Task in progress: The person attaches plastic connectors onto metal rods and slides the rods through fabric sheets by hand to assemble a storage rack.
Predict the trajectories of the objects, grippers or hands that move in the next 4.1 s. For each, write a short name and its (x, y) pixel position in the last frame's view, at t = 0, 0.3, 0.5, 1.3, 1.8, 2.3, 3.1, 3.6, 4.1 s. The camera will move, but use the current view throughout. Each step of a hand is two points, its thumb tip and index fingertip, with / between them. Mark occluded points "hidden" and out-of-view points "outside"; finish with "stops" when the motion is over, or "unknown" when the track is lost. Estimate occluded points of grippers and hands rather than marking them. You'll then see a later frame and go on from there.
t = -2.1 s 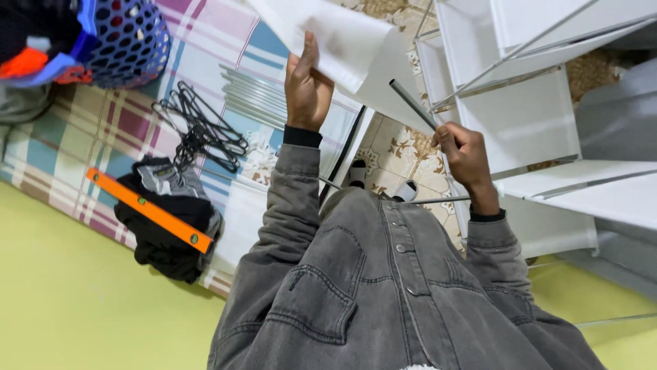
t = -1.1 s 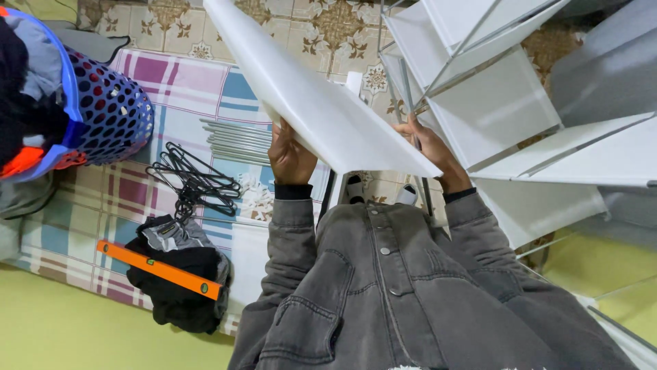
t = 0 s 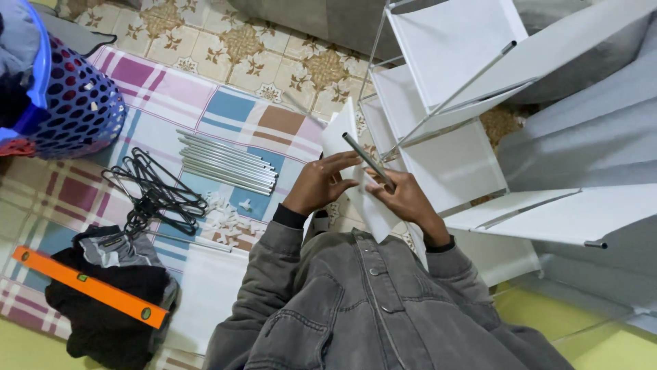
white fabric sheet: (354, 164) (329, 169) (335, 195) (282, 163) (294, 169) (290, 167) (303, 134) (329, 122) (355, 124)
U-shaped metal rod frame with plastic connectors: (372, 164) (357, 177) (356, 180) (390, 171) (380, 208) (372, 189) (385, 217) (403, 204) (409, 213)
left hand: (357, 185)/(359, 160) (358, 196)/(357, 175) (350, 188)/(348, 177) (268, 161)/(267, 154) (272, 161)/(271, 154) (280, 161)/(279, 154) (338, 160)/(338, 146) (302, 170)/(284, 156) (304, 167)/(312, 153)
right hand: (366, 187)/(368, 170) (364, 196)/(364, 184) (366, 194)/(363, 176) (405, 186)/(400, 167) (397, 191)/(390, 173) (394, 194)/(388, 176) (385, 184)/(382, 168) (411, 166)/(405, 157) (437, 158)/(431, 171)

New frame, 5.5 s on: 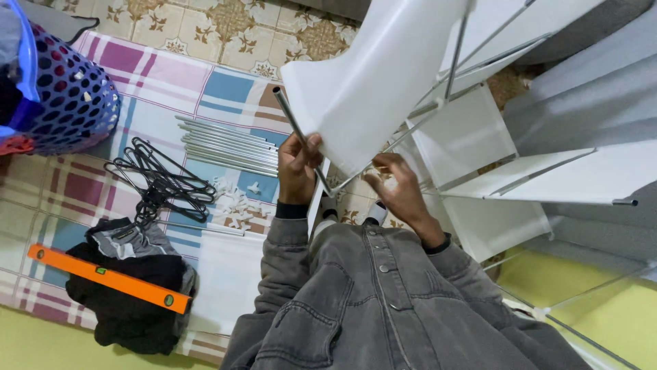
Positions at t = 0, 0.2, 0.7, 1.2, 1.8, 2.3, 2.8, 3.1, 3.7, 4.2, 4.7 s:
white fabric sheet: (375, 82) (356, 72) (250, 118) (229, 142) (199, 168) (194, 177) (205, 174) (210, 169) (223, 154) (244, 105) (282, 67)
U-shaped metal rod frame with plastic connectors: (385, 149) (420, 133) (377, 170) (363, 171) (368, 205) (362, 195) (360, 189) (363, 187) (367, 196) (361, 174) (345, 151)
left hand: (316, 138)/(319, 142) (346, 133)/(346, 143) (326, 137)/(327, 141) (279, 146)/(282, 147) (243, 152)/(252, 162) (247, 149)/(256, 156) (259, 143)/(270, 153) (271, 144)/(284, 152) (293, 141)/(305, 155) (323, 139)/(312, 139) (330, 142)/(329, 132)
right hand: (368, 176)/(376, 156) (351, 187)/(352, 158) (385, 189)/(373, 178) (400, 191)/(382, 179) (400, 192)/(382, 180) (403, 193)/(380, 179) (407, 192)/(385, 180) (407, 193)/(389, 185) (403, 193)/(387, 187) (385, 196)/(372, 183) (368, 188)/(376, 156)

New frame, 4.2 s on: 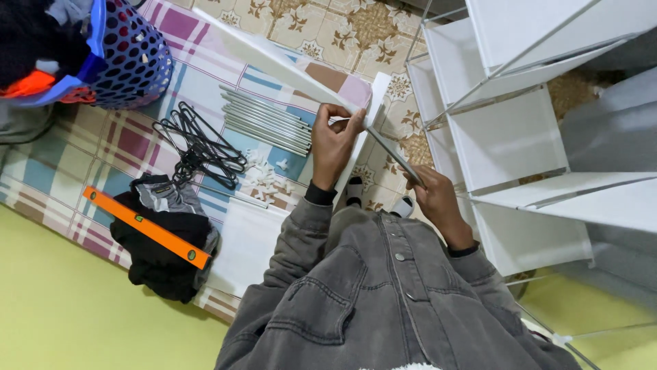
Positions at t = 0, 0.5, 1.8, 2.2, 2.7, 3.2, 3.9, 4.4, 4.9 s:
white fabric sheet: (287, 67) (332, 31) (395, 76) (389, 85) (390, 87) (378, 87) (380, 101) (379, 126) (371, 133)
U-shaped metal rod frame with plastic connectors: (393, 156) (382, 128) (394, 219) (395, 219) (388, 219) (376, 218) (377, 221) (374, 217) (373, 198)
left hand: (362, 113)/(350, 112) (369, 116)/(369, 106) (308, 115)/(315, 111) (309, 117)/(318, 113) (303, 120)/(314, 118) (296, 93)/(303, 95) (307, 121)/(312, 120) (315, 160)/(316, 163) (313, 166)/(314, 171)
right hand: (414, 181)/(403, 166) (398, 171)/(411, 139) (471, 104)/(464, 114) (463, 114)/(453, 118) (459, 120)/(452, 130) (443, 130)/(435, 135) (441, 143)/(436, 148) (439, 169)/(436, 176) (431, 172)/(434, 181)

